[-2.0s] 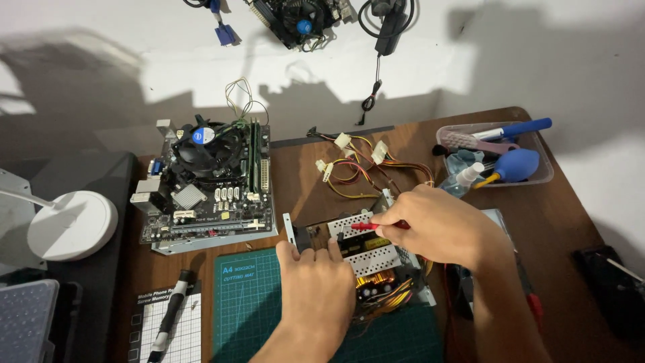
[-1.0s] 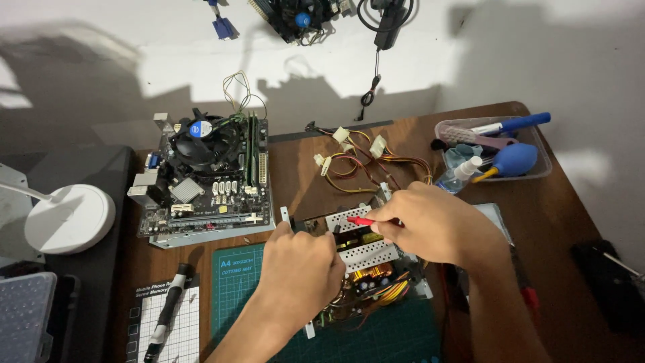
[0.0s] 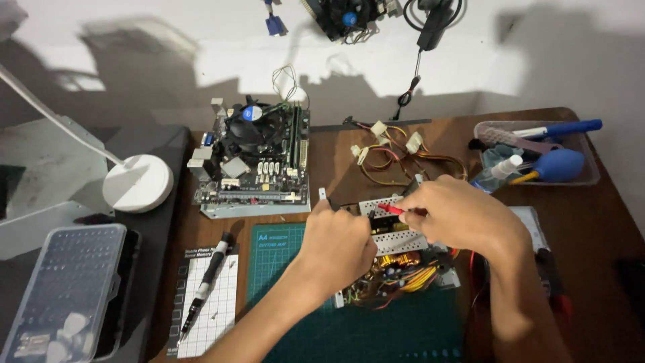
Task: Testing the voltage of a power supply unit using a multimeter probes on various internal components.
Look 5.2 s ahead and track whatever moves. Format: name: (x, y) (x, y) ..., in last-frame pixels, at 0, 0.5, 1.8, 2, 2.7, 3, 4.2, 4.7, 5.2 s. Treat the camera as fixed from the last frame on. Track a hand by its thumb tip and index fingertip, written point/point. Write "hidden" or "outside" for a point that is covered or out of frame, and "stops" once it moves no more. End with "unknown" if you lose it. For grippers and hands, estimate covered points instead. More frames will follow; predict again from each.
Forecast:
red multimeter probe: (395, 210) (383, 218) (374, 218) (372, 219) (372, 215) (379, 216) (387, 218) (385, 218) (379, 218)
left hand: (365, 238)/(358, 241) (364, 243)/(355, 245) (341, 242)/(350, 223) (340, 242)/(347, 223) (337, 240)/(346, 227) (336, 240)/(347, 223) (339, 232)/(347, 220) (341, 232)/(344, 223) (338, 243)/(344, 259)
right hand: (411, 219)/(428, 242) (401, 238)/(415, 253) (379, 228)/(397, 235) (378, 229)/(394, 236) (371, 224)/(358, 203) (380, 231)/(371, 209) (380, 222)/(366, 204) (377, 222)/(363, 210) (373, 221)/(361, 207)

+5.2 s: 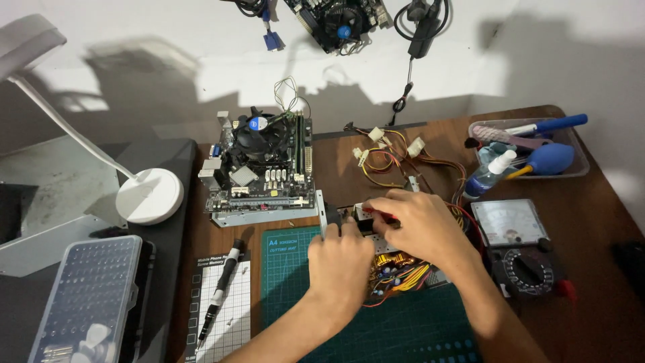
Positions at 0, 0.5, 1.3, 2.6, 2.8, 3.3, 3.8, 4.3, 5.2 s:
left hand: (347, 242)/(354, 257) (345, 247)/(351, 257) (341, 247)/(349, 256) (346, 233)/(349, 232) (341, 236)/(348, 233) (347, 226)/(353, 263) (355, 234)/(356, 232) (353, 229)/(356, 261) (352, 229)/(355, 254)

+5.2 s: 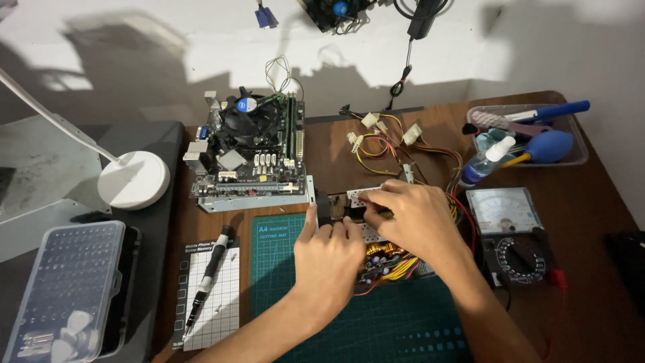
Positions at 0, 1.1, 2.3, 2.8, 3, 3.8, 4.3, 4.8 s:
red multimeter probe: (377, 206) (370, 216) (336, 219) (362, 205) (362, 201) (367, 210) (361, 213) (361, 212)
open power supply unit with cables: (373, 233) (372, 239) (349, 246) stops
left hand: (343, 218)/(345, 243) (341, 230)/(346, 267) (312, 235)/(316, 267) (315, 242)/(324, 231) (309, 256)/(323, 222) (325, 241)/(326, 221) (318, 240)/(322, 217) (318, 246)/(322, 218)
right hand: (372, 208)/(362, 196) (361, 221)/(355, 209) (332, 224)/(325, 216) (352, 210)/(344, 201) (356, 207)/(345, 193) (352, 207)/(358, 210) (344, 211)/(352, 210) (341, 210)/(348, 207)

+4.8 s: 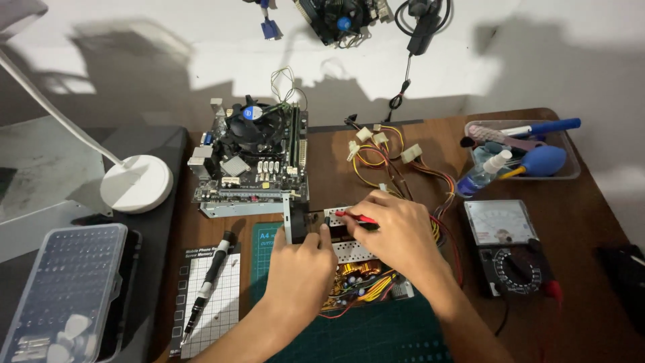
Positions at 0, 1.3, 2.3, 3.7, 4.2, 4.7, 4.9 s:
right hand: (343, 216)/(350, 214) (355, 216)/(350, 213) (352, 217)/(350, 215) (353, 218)/(351, 213) (361, 225)/(352, 214) (359, 221)/(352, 214) (355, 218)/(352, 214)

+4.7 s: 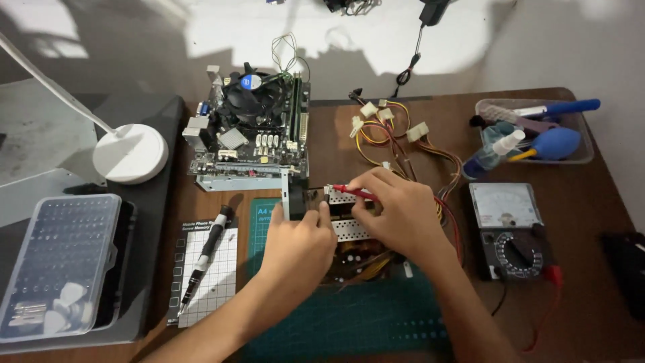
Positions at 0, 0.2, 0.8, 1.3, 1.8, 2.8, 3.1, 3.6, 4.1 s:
red multimeter probe: (361, 194) (358, 193) (356, 193) (359, 195) (365, 195) (373, 195) (374, 199) (374, 201) (378, 192)
black multimeter probe: (326, 200) (326, 201) (325, 200) (326, 201) (331, 203) (332, 226) (331, 227) (332, 227) (337, 200)
left hand: (324, 228)/(326, 202) (324, 232)/(326, 209) (324, 233)/(326, 209) (323, 234)/(326, 209) (333, 228)/(331, 205) (329, 233)/(335, 219) (327, 230)/(335, 219) (328, 231)/(336, 220) (328, 219)/(336, 208)
right hand: (360, 200)/(354, 192) (356, 196)/(353, 192) (355, 197)/(350, 192) (352, 200)/(346, 192) (358, 198)/(351, 191) (365, 197)/(363, 197) (363, 204)/(361, 202) (364, 201)/(368, 206) (370, 188)/(372, 195)

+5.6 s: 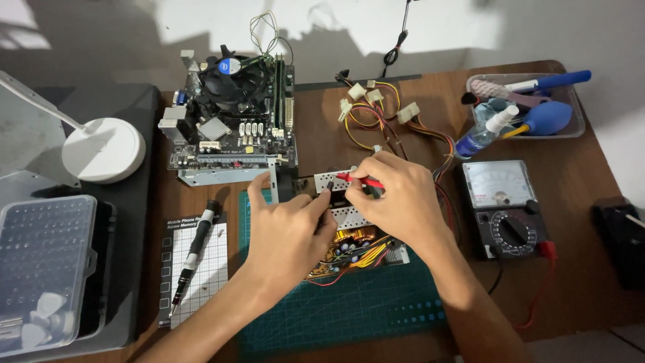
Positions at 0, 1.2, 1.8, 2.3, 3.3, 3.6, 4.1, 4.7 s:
black multimeter probe: (326, 206) (325, 219) stops
right hand: (359, 179)/(358, 185) (379, 166)/(400, 192) (375, 169)/(388, 190) (375, 168)/(390, 191) (377, 168)/(390, 192) (375, 167)/(388, 191) (370, 167)/(383, 191) (349, 164)/(372, 170)

